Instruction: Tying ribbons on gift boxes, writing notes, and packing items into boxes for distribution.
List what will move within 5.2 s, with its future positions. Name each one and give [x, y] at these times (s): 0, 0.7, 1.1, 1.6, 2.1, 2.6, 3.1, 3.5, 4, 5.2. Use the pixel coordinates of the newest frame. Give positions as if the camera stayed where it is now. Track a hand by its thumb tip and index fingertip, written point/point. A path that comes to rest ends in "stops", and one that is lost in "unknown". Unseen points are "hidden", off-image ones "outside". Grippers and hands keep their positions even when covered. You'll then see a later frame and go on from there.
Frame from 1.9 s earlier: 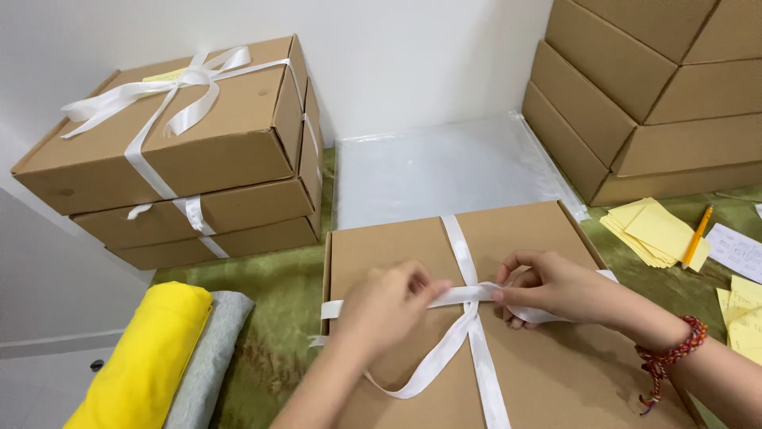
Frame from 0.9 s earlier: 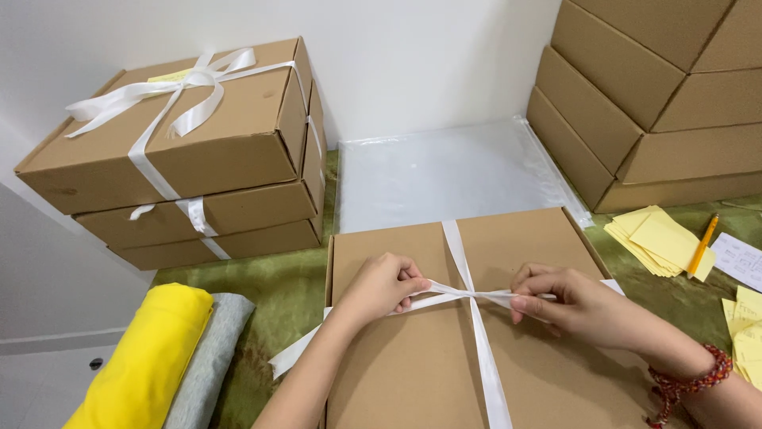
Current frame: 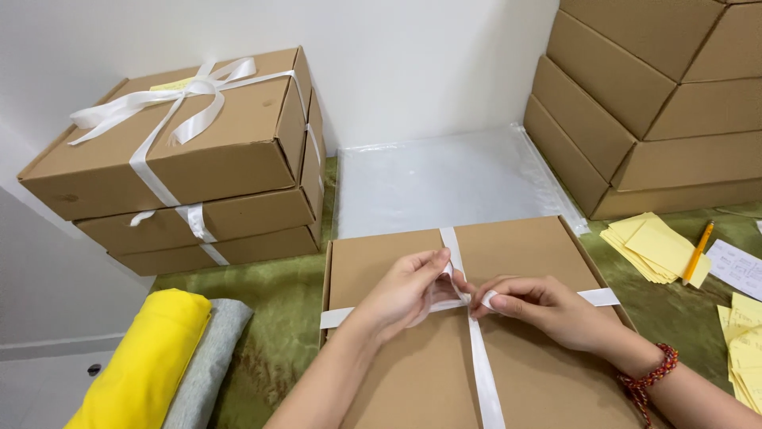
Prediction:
white satin ribbon: [466, 300] [475, 302] [473, 297] [477, 297] [478, 295] [482, 305] [485, 309] [482, 303] [478, 300] [476, 309]
left hand: [448, 252]/[457, 278] [468, 294]/[490, 284] [491, 303]/[496, 283] [485, 292]/[496, 283] [480, 285]/[488, 274] [482, 293]/[496, 297] [481, 313]/[484, 315] [468, 308]/[464, 306] [463, 296]/[455, 305] [429, 320]/[426, 310]
right hand: [491, 299]/[473, 319] [489, 304]/[468, 295] [483, 307]/[469, 294] [482, 302]/[486, 292] [483, 299]/[487, 279] [485, 305]/[493, 283] [492, 298]/[488, 278] [498, 298]/[496, 280] [499, 290]/[474, 274] [515, 298]/[512, 301]

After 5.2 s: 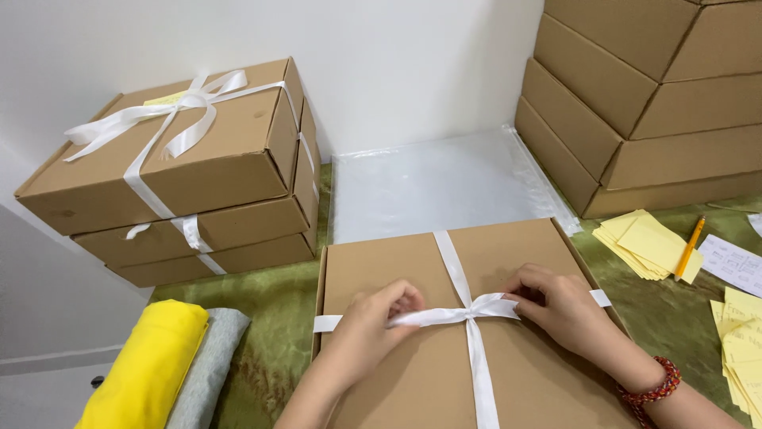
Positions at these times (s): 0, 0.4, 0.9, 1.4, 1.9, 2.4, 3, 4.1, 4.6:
left hand: [422, 325]/[419, 315] outside/[487, 428] [466, 320]/[469, 309] [470, 323]/[466, 315] [469, 325]/[469, 317] [468, 324]/[471, 323] [432, 321]/[444, 312] [430, 287]/[413, 300] [420, 351]/[417, 357]
right hand: [508, 300]/[505, 303] [501, 299]/[498, 301] [503, 297]/[502, 286] [496, 309]/[494, 310] [500, 314]/[492, 311] [492, 346]/[501, 356] [482, 314]/[480, 312] [472, 320]/[471, 321] [465, 320]/[472, 321]

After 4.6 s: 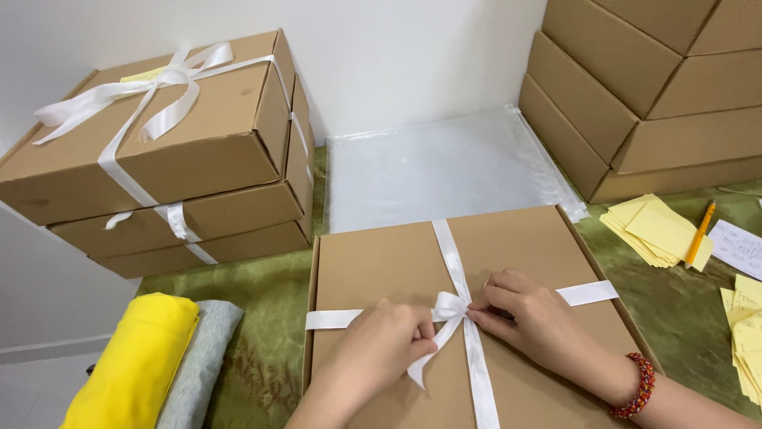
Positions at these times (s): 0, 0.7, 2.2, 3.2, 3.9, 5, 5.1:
white satin ribbon: [463, 310] [462, 308] [465, 335] stops
orange pencil with eraser: [700, 232] [700, 232] [715, 231] [761, 212] outside [561, 199] [559, 201]
yellow note sheet: [662, 226] [662, 226] [662, 226] [650, 212] [513, 237] [491, 253] [488, 256]
left hand: [423, 346]/[420, 353] [453, 293]/[421, 330] [638, 215]/[637, 215] [627, 195]/[624, 183] [475, 228]/[472, 226] [461, 230]/[455, 219] [459, 228]/[455, 217]
right hand: [470, 312]/[477, 313] [502, 270]/[498, 273] [683, 244]/[710, 244] [712, 238]/[709, 241] [717, 208]/[734, 215] [482, 218]/[483, 212] [481, 229]/[481, 224]

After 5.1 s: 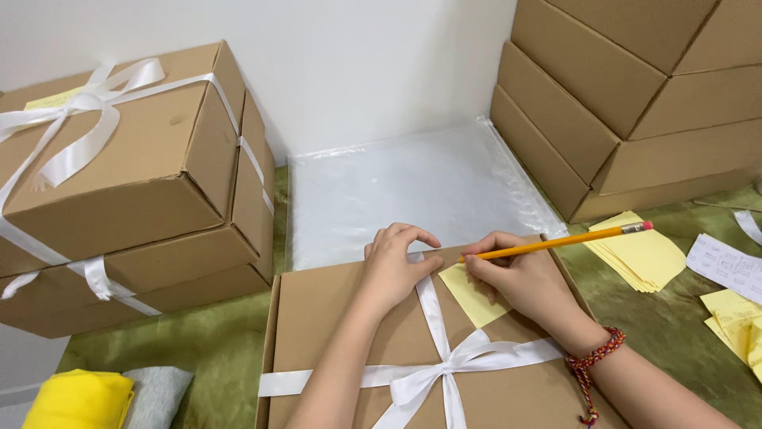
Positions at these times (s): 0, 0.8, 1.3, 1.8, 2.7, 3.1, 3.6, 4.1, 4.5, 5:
orange pencil with eraser: [557, 242] [540, 246] [539, 254] [543, 247] [550, 243] [551, 243] [565, 258] [546, 232] [544, 228] [548, 226]
left hand: [442, 262]/[436, 248] [442, 274]/[444, 250] [441, 276]/[445, 252] [442, 276]/[445, 254] [440, 275]/[444, 255] [439, 275]/[445, 255] [436, 274]/[441, 248] [438, 271]/[447, 257] [438, 272]/[448, 264] [440, 271]/[449, 264]
right hand: [466, 264]/[465, 257] [462, 279]/[461, 275] [461, 280]/[460, 276] [463, 283]/[463, 278] [469, 278]/[469, 275] [473, 273]/[472, 271] [477, 254]/[471, 244] [472, 268]/[465, 261] [474, 265]/[468, 261] [476, 262]/[470, 258]

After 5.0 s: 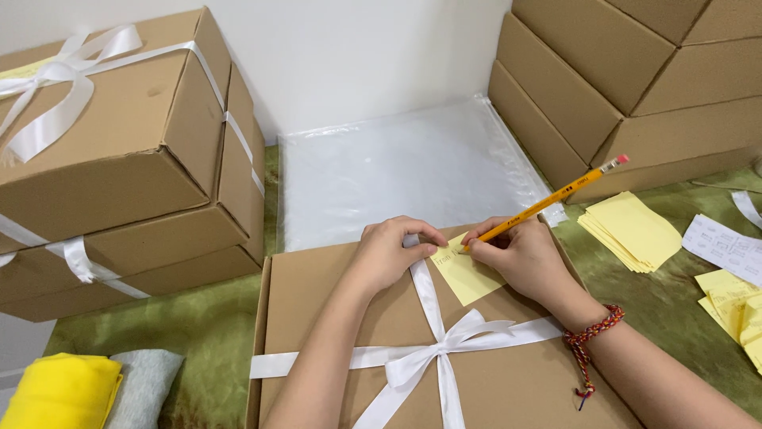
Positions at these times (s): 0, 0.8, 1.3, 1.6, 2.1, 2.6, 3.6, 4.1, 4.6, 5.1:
orange pencil with eraser: [545, 204] [560, 219] [543, 191] [544, 189] [544, 186] [547, 188] [559, 194] [558, 182] [564, 179] [564, 178]
right hand: [471, 242]/[465, 238] [475, 238]/[471, 224] [471, 244]/[464, 236] [474, 241]/[469, 234] [475, 242]/[469, 236] [479, 242]/[471, 236] [479, 235]/[476, 228] [483, 237]/[478, 233] [487, 234]/[484, 230] [487, 231]/[484, 227]

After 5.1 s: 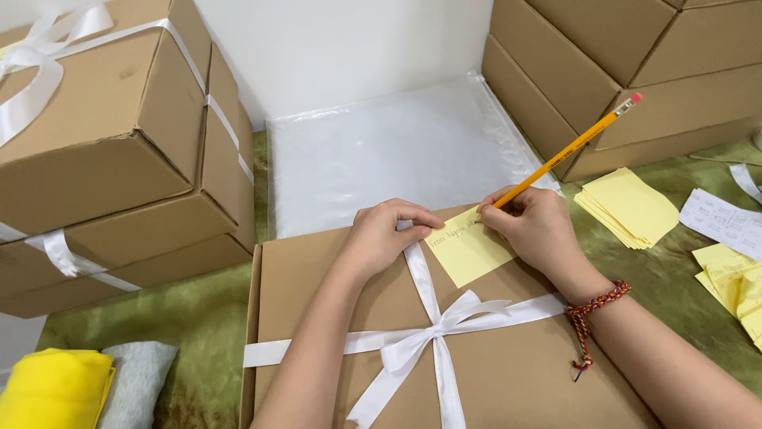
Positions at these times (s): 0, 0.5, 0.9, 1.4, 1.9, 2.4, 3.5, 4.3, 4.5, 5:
orange pencil with eraser: [561, 156] [573, 151] [570, 155] [570, 153] [571, 148] [581, 156] [522, 176] [596, 178] [584, 171] [582, 161]
right hand: [482, 212]/[480, 208] [492, 210]/[488, 205] [490, 211]/[487, 206] [492, 211]/[489, 207] [492, 208]/[490, 205] [491, 206]/[483, 199] [456, 242]/[449, 235] [518, 166]/[511, 167] [504, 177]/[499, 177] [485, 192]/[489, 184]

